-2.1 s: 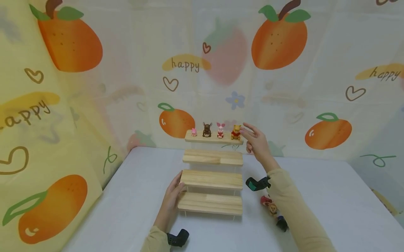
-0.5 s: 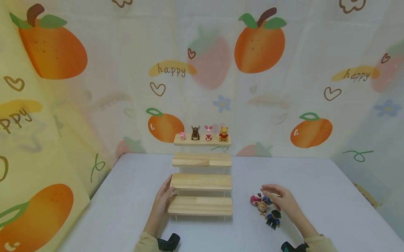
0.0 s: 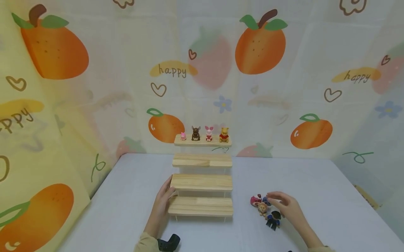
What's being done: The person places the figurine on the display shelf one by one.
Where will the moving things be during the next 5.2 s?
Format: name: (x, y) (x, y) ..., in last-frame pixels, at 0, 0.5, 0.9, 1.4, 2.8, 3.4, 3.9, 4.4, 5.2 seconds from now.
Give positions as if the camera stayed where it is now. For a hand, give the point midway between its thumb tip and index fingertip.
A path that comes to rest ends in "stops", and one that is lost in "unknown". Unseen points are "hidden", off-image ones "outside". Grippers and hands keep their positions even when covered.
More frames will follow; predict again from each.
blue and black toy person with hat: (274, 220) (273, 219) (273, 219) (274, 218) (249, 176) (222, 162) (205, 157) (194, 156) (184, 155)
right hand: (264, 195) (270, 208) (269, 217) (270, 215) (246, 174) (220, 161) (203, 155) (192, 153) (181, 152)

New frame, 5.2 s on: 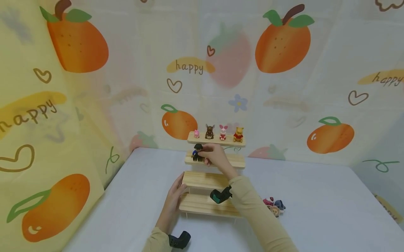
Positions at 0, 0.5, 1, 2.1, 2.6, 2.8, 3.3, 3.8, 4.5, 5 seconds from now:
right hand: (194, 150) (193, 150) (203, 156) (261, 177) (268, 201) (267, 206) (268, 207) (268, 209) (268, 209) (265, 212)

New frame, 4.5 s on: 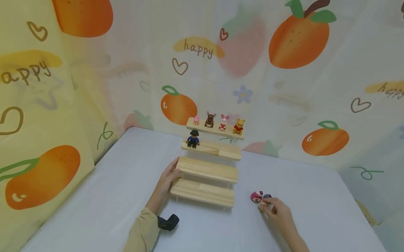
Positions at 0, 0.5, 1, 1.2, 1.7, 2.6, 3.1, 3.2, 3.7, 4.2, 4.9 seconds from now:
small tan animal figurine: (262, 206) (260, 206) (261, 195) (261, 186) (252, 168) (222, 152) (214, 145) (213, 145) (209, 145) stops
right hand: (258, 203) (254, 205) (255, 193) (256, 186) (249, 168) (219, 148) (211, 141) (210, 140) (206, 141) stops

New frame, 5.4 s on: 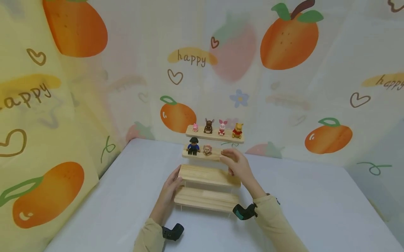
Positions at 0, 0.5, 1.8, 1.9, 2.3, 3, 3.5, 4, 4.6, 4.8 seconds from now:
pink bear cake figurine: (261, 201) (261, 201) (261, 201) (261, 201) (262, 201) (261, 201) (260, 191) (254, 180) (244, 165) (240, 160)
right hand: (217, 153) (232, 161) (257, 190) (258, 191) (256, 197) (256, 198) (255, 187) (253, 177) (240, 160) (237, 155)

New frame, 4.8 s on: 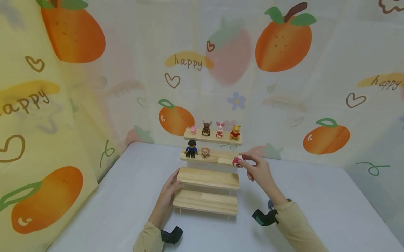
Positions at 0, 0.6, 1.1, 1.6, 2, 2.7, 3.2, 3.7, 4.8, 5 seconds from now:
pink bear cake figurine: (237, 162) (225, 157) (221, 155) stops
right hand: (235, 157) (222, 152) (217, 150) (215, 150) (215, 150) (216, 150) (229, 158) (253, 171) (268, 201) (268, 200)

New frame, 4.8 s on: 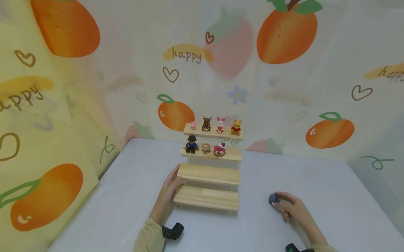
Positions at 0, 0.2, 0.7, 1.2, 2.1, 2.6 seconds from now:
blue-gray donkey figurine: (273, 199) (274, 198) (270, 187) (264, 166) (236, 153) (235, 152)
right hand: (270, 196) (270, 195) (267, 185) (262, 166) (233, 151) (232, 151)

